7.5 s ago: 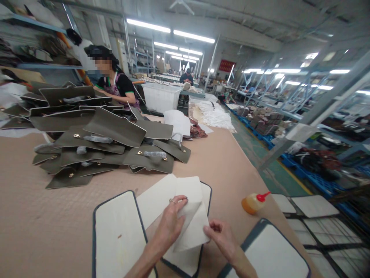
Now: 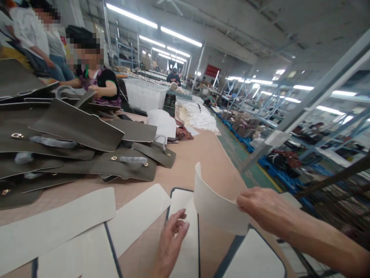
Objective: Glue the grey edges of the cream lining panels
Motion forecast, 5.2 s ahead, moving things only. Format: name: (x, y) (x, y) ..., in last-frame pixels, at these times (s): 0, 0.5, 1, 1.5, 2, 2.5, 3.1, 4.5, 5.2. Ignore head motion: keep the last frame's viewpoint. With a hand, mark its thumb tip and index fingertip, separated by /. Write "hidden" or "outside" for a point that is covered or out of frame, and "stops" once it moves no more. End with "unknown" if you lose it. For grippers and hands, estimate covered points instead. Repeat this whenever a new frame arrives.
cream lining sheet: (217, 208) (196, 207) (187, 209) (185, 227) (185, 218) (182, 237) (182, 235) (181, 242) (180, 241)
left hand: (186, 222)/(185, 212) (188, 198)/(195, 200) (174, 202)/(177, 200) (171, 206)/(177, 201) (177, 206)/(182, 202) (171, 226)/(168, 227) (170, 227)/(163, 230) (166, 231)/(166, 234) (165, 232)/(166, 229)
right hand: (248, 205)/(246, 212) (229, 246)/(225, 247) (235, 277)/(218, 237) (217, 229)/(207, 222) (200, 238)/(201, 232) (197, 247)/(200, 248) (196, 248)/(199, 247) (198, 257)/(197, 253) (196, 256)/(197, 260)

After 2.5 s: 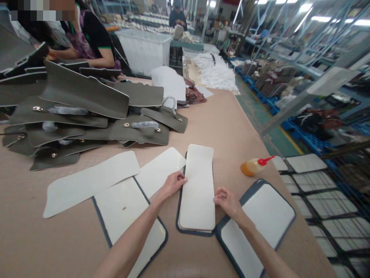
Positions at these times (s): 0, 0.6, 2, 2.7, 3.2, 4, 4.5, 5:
right hand: (211, 195)/(214, 196) (211, 196)/(214, 195) (213, 201)/(211, 199) (211, 201)/(211, 203) (211, 200)/(211, 202) (213, 199)/(204, 193) (214, 170)/(214, 160) (217, 165)/(214, 155)

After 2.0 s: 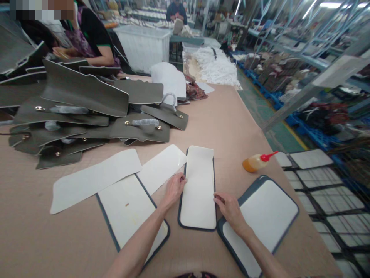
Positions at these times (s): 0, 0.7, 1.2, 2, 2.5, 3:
cream lining sheet: (199, 188) (198, 187) (199, 188) (199, 190) (200, 180) (200, 178)
left hand: (185, 180)/(186, 182) (184, 181)/(185, 179) (184, 181)/(184, 179) (183, 181)/(183, 175) (184, 180)/(184, 178) (183, 180)/(182, 173)
right hand: (214, 198)/(213, 196) (213, 197)/(213, 200) (213, 197)/(213, 199) (215, 196)/(206, 190) (216, 166)/(215, 157) (218, 161)/(215, 152)

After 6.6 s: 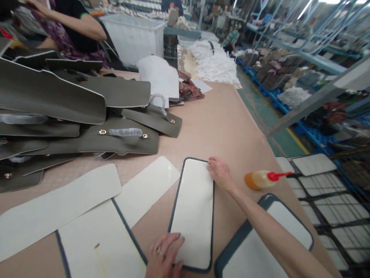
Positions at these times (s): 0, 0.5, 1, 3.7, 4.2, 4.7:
cream lining sheet: (194, 210) (194, 217) (200, 210) (199, 195) stops
right hand: (206, 166)/(206, 165) (216, 200)/(216, 206) (222, 170)/(226, 173) (213, 177)/(206, 172) (207, 177)/(203, 173) (210, 182)/(202, 173)

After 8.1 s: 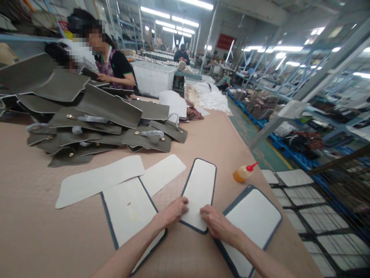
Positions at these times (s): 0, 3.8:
cream lining sheet: (199, 193) (203, 183)
grey-edged cream panel: (198, 195) (212, 179)
left hand: (181, 214)/(185, 217) (196, 184)/(186, 174)
right hand: (199, 222)/(201, 223) (211, 196)/(203, 191)

